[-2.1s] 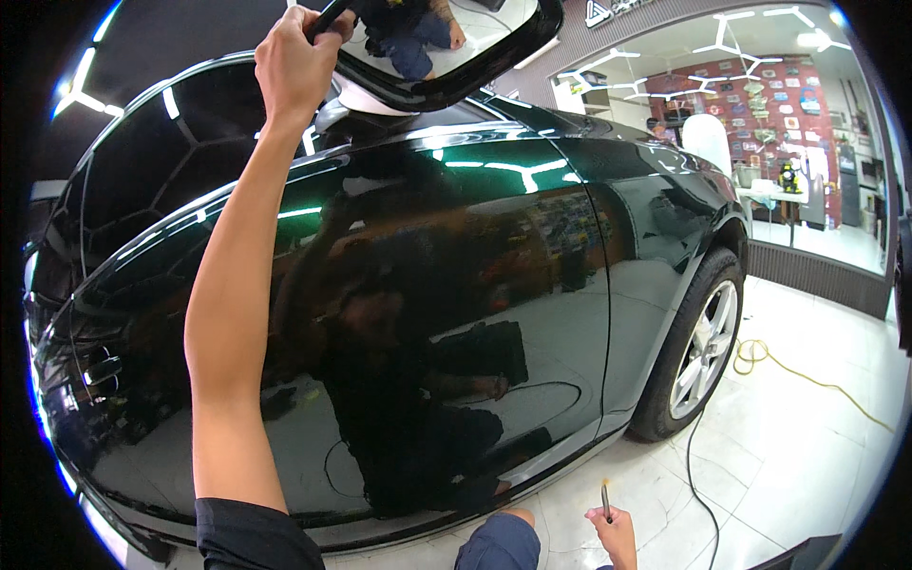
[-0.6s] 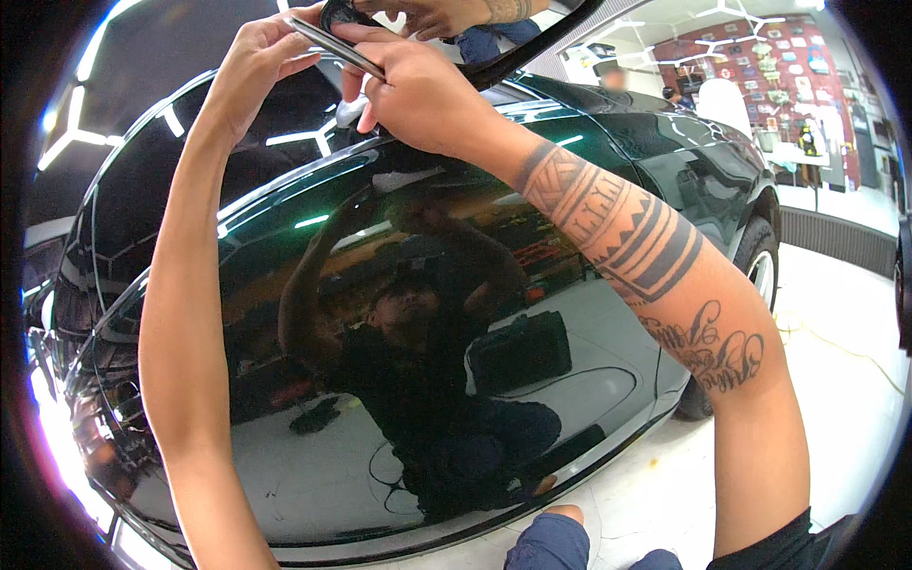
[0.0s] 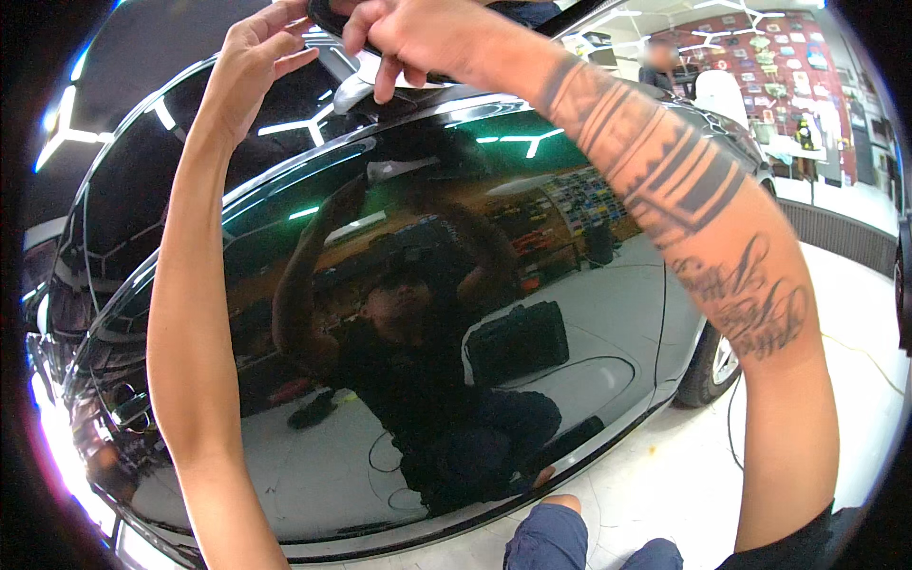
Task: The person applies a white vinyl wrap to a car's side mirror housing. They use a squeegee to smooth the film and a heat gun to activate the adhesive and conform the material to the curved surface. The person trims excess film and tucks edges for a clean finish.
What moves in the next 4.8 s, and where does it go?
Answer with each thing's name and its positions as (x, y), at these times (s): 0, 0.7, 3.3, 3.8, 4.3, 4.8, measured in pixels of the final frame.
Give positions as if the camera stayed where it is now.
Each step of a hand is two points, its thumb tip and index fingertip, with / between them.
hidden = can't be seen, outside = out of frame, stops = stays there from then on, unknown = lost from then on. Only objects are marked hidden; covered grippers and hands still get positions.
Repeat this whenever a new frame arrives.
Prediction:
slim silver utility knife: (461, 76) (586, 152) outside (770, 498) hidden hidden
left hand: (295, 32)/(313, 5) (334, 5)/(318, 7) unknown
right hand: (362, 44)/(341, 63) (566, 195)/(550, 204) outside unknown

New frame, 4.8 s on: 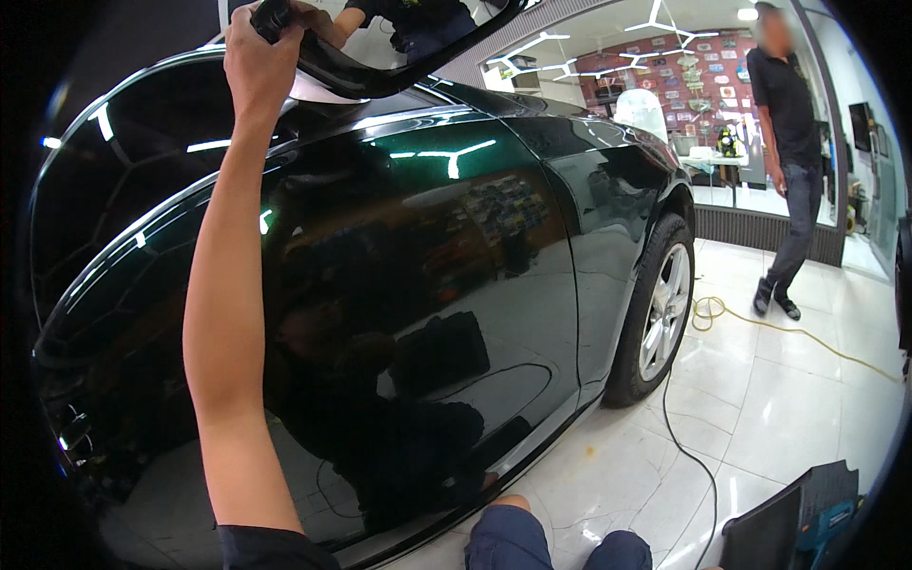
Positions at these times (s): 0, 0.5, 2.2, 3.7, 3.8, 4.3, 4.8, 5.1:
teal Makita heat gun: hidden hidden hidden (557, 101) (546, 99) (506, 96) stops
left hand: (289, 24)/(263, 11) (284, 10)/(275, 2) (242, 33)/(250, 23) (230, 8)/(249, 6) (230, 8)/(247, 7) (228, 14)/(246, 10) (233, 22)/(247, 14) (242, 26)/(252, 17)

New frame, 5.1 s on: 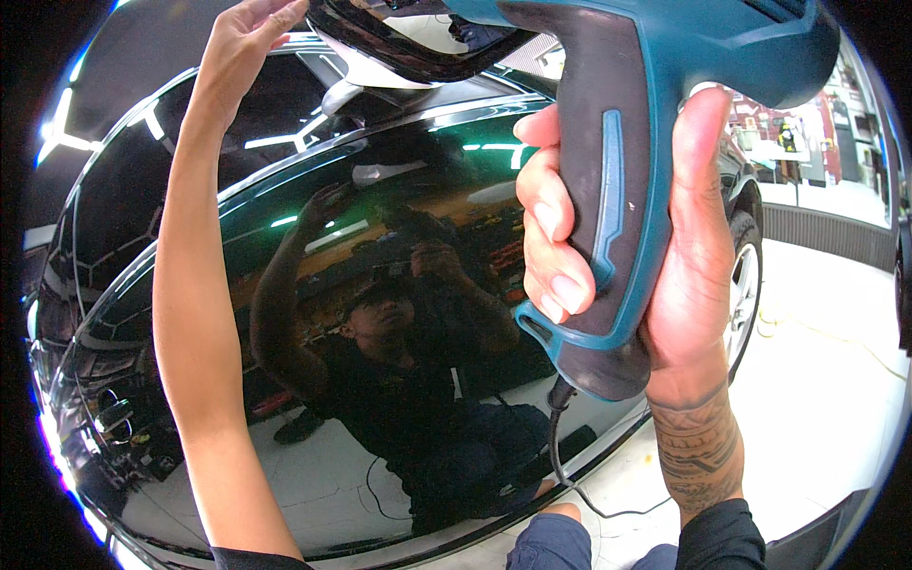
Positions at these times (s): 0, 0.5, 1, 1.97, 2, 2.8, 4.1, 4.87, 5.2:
teal Makita heat gun: (648, 54) (621, 56) (722, 97) (693, 117) (694, 114) (736, 144) hidden (594, 31) outside
left hand: (291, 8)/(300, 0) (285, 5)/outside outside (333, 19)/outside (342, 24)/outside (463, 80)/(452, 64) (250, 39)/(266, 26) (306, 40)/(319, 32) (303, 2)/outside
right hand: (739, 103)/(520, 122) (728, 105)/(511, 109) (783, 165)/(603, 150) (764, 191)/(644, 217) (765, 190)/(645, 216) (796, 231)/(678, 238) unknown

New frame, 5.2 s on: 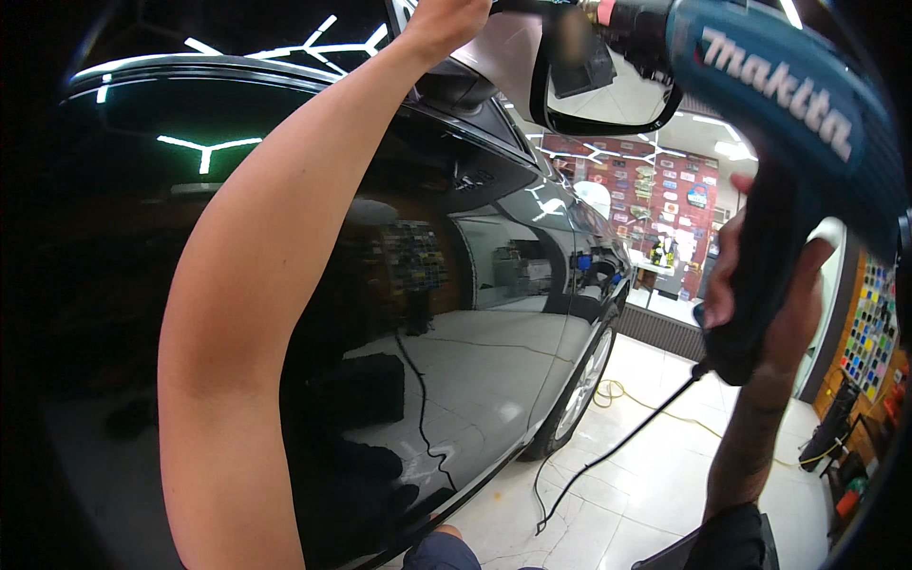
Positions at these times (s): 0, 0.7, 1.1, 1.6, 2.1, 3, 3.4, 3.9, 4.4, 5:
teal Makita heat gun: (777, 125) (813, 108) (784, 197) (640, 287) (592, 290) (608, 271) (694, 315) (756, 526) (752, 543) (771, 527)
left hand: outside outside/(554, 8) (566, 7)/(557, 7) (566, 3)/outside outside outside outside unknown
right hand: (830, 240)/(735, 177) (865, 202)/(786, 168) (824, 279)/(760, 252) (653, 355)/(664, 309) (611, 354)/(634, 291) (612, 358)/(655, 261) (668, 372)/(697, 324) (739, 564)/(763, 543) outside (794, 59)/(784, 43)

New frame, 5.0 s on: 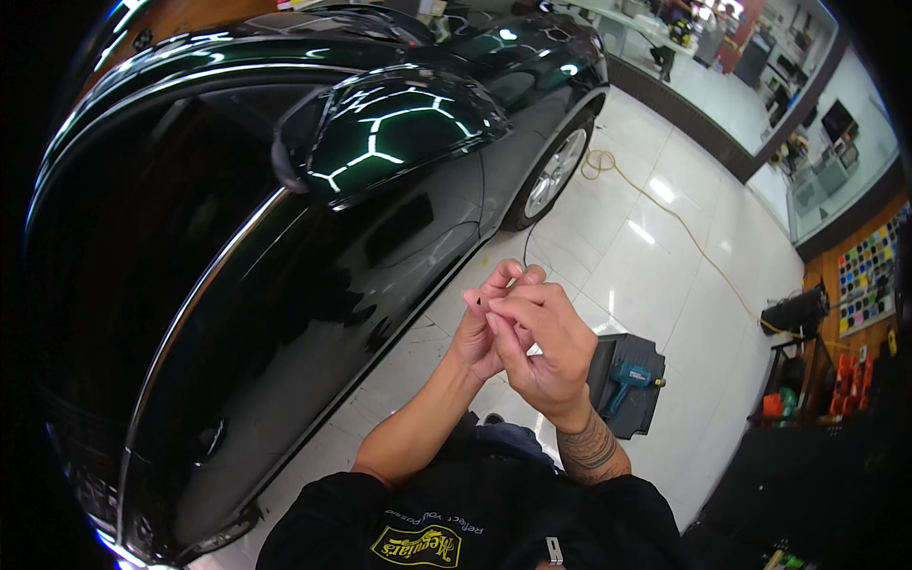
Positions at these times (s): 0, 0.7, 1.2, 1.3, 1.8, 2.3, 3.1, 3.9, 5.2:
tiny dark vinyl scrap: (480, 301) (380, 271) (328, 256) (326, 256) (331, 254) (337, 251) hidden hidden hidden
left hand: (460, 299)/(514, 276) (309, 276)/(346, 257) (321, 261)/(325, 251) (321, 261)/(323, 247) (324, 267)/(317, 253) (321, 257)/(324, 246) (359, 237)/(346, 225) (368, 234)/(334, 220) (327, 240)/(326, 227)
right hand: (491, 316)/(501, 300) (331, 280)/(331, 273) (336, 247)/(330, 261) (335, 247)/(328, 261) (333, 251)/(325, 263) (338, 257)/(337, 251) (333, 226)/(319, 227) (324, 187)/(324, 208) (333, 205)/(316, 220)

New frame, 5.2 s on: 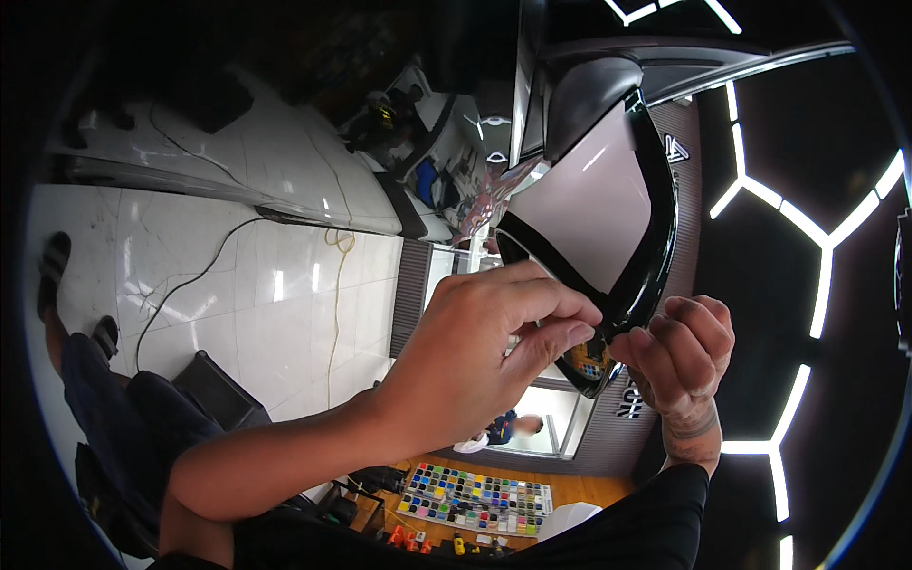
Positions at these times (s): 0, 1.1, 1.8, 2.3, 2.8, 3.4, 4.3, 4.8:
left hand: (582, 334)/(589, 313) (490, 472)/(453, 468) (555, 504)/(525, 498) (638, 513)/(591, 505) (639, 505)/(585, 498) (630, 520)/(580, 519) (735, 497)/(654, 506) (802, 446)/(705, 483)
right hand: (613, 326)/(631, 339) (493, 492)/(504, 482) (532, 522)/(533, 515) (588, 539)/(595, 528) (589, 548)/(603, 535) (584, 559)/(604, 548) (624, 549)/(655, 528) (674, 534)/(719, 504)

